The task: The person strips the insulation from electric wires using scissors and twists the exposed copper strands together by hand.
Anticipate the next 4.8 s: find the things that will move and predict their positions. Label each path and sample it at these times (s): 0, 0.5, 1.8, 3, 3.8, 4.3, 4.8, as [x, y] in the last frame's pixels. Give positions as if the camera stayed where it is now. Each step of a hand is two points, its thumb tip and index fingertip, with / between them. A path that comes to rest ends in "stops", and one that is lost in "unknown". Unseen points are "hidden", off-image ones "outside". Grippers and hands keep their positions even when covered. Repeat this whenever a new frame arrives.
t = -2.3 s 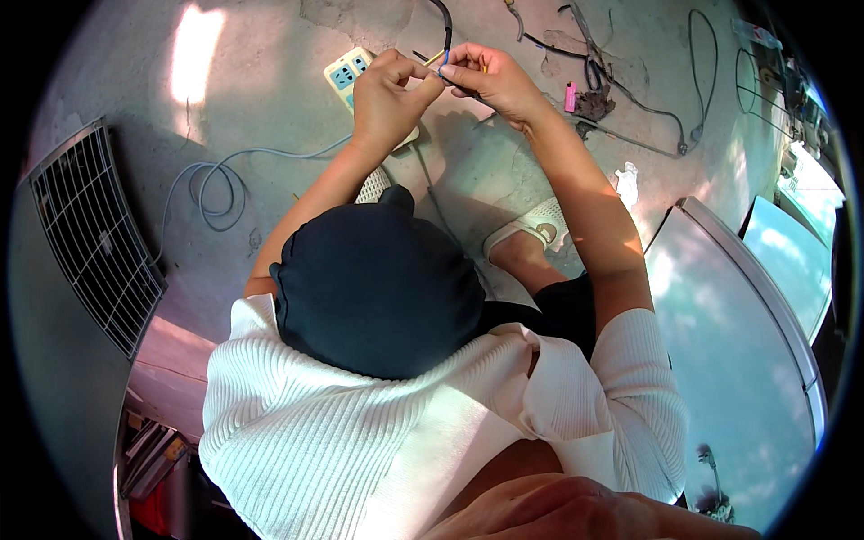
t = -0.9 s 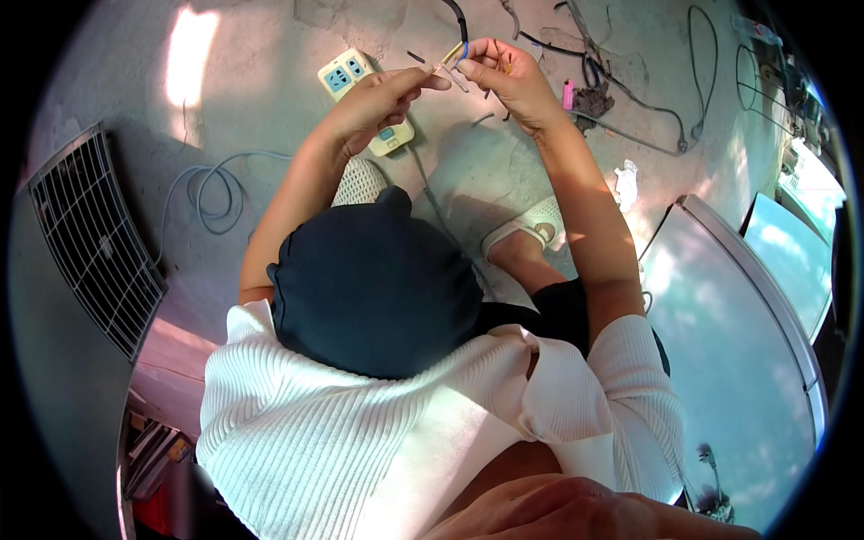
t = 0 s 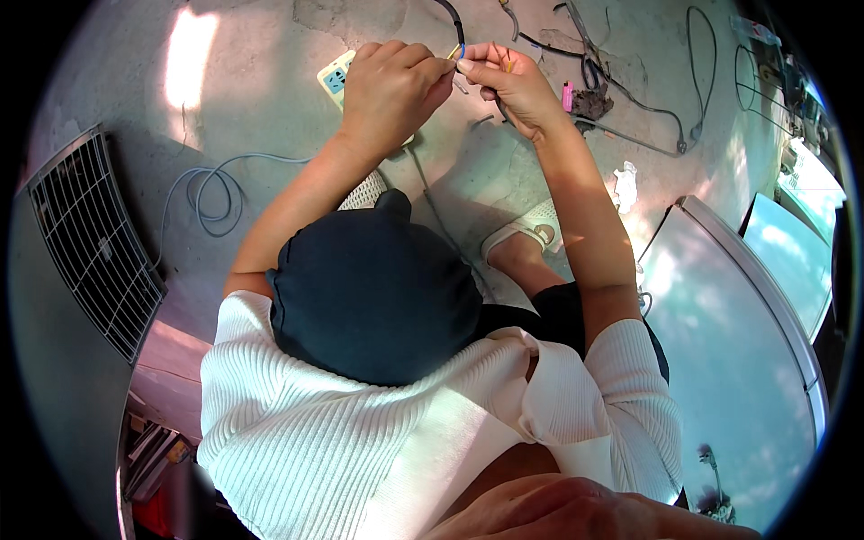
left hand: [446, 75]/[446, 67] [446, 74]/[441, 71] [452, 73]/[456, 62] [446, 77]/[435, 69] [449, 64]/[445, 55] [446, 77]/[440, 71] [454, 73]/[444, 87]
right hand: [461, 65]/[462, 60] [459, 74]/[460, 70] [473, 59]/[468, 59] [463, 51]/[451, 42] [464, 53]/[450, 45] [460, 65]/[446, 56] [464, 61]/[450, 50]

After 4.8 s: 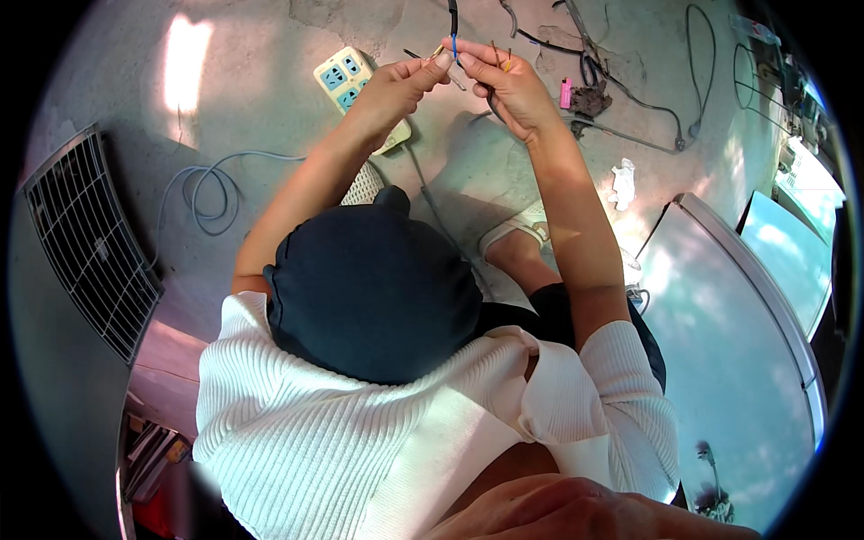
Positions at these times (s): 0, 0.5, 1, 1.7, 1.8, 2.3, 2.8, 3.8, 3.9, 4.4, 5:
black cable with coloured inner wires: [454, 18] [453, 16] [455, 21] [447, 8] [442, 10] [460, 16] [443, 15] [434, 15] [433, 15] [435, 13] [440, 16]
grey cable with coloured inner wires: [607, 132] [607, 133] [607, 133] [625, 140] [624, 139] [627, 138] [628, 137] [630, 144] [630, 144] [625, 140] [624, 139]
left hand: [452, 70]/[441, 84] [445, 65]/[442, 58] [450, 72]/[446, 57] [485, 70]/[493, 49] [490, 82]/[493, 57] [505, 80]/[501, 64] [497, 73]/[497, 65] [496, 88]/[495, 81] [492, 89]/[491, 80] [492, 75]/[486, 70] [486, 73]/[482, 71]
right hand: [462, 58]/[448, 46] [466, 58]/[449, 46] [464, 62]/[449, 50] [502, 77]/[503, 66] [507, 82]/[509, 75] [517, 81]/[518, 74] [516, 82]/[519, 73] [512, 97]/[515, 97] [509, 96]/[513, 97] [512, 85]/[513, 79] [512, 90]/[514, 81]

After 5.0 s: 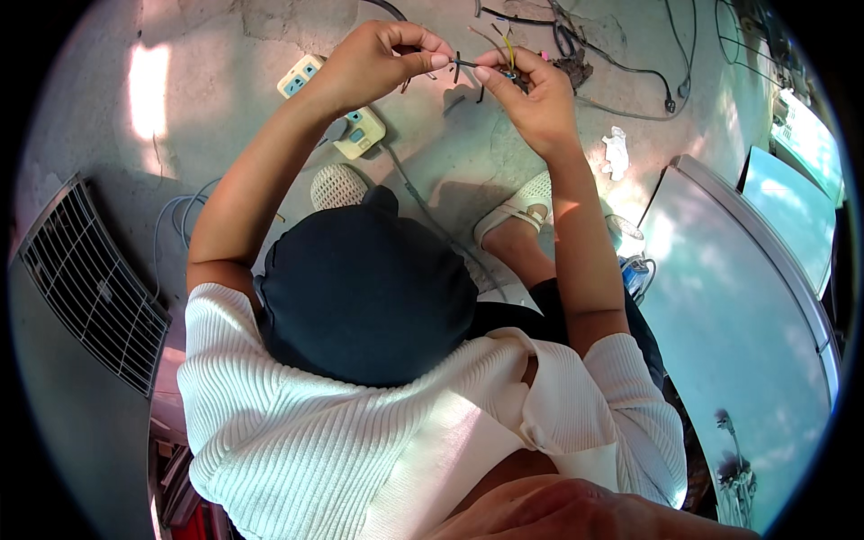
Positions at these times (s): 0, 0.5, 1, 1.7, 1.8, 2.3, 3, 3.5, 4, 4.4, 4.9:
left hand: [448, 60]/[445, 59] [448, 60]/[444, 57] [440, 64]/[440, 54] [446, 64]/[448, 58] [447, 66]/[450, 61] [447, 71]/[448, 55] stops
right hand: [479, 74]/[480, 64] [475, 73]/[479, 64] [474, 80]/[476, 77] [485, 76]/[491, 78] [484, 75]/[490, 78] [488, 79]/[490, 76] [493, 81]/[495, 79] [488, 81]/[490, 76] [494, 80]/[494, 78] [491, 82]/[492, 82] [476, 81]/[480, 78]

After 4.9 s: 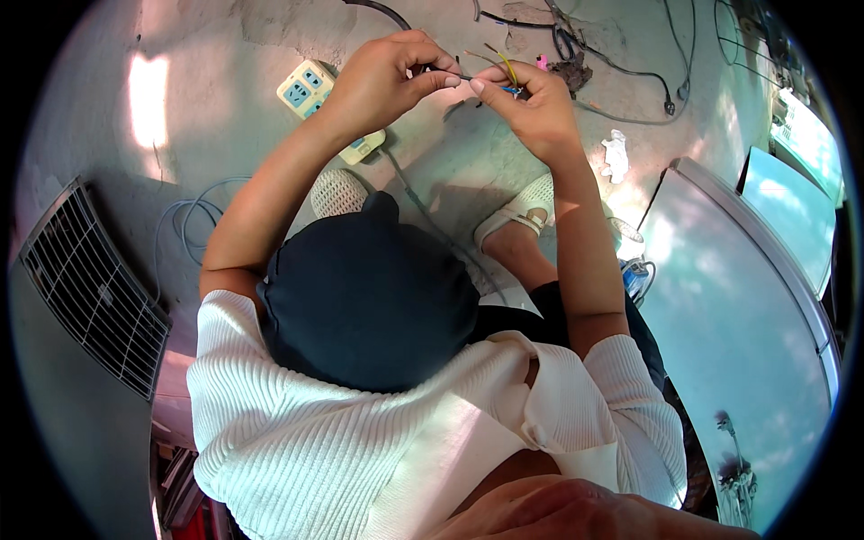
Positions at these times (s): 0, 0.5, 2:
black cable with coloured inner wires: [389, 12] [355, 3] [397, 25]
grey cable with coloured inner wires: [607, 115] [593, 107] [587, 109]
left hand: [449, 79]/[449, 69] [416, 62]/[416, 53] [437, 79]/[447, 58]
right hand: [476, 87]/[479, 83] [467, 110]/[465, 94] [472, 54]/[471, 50]

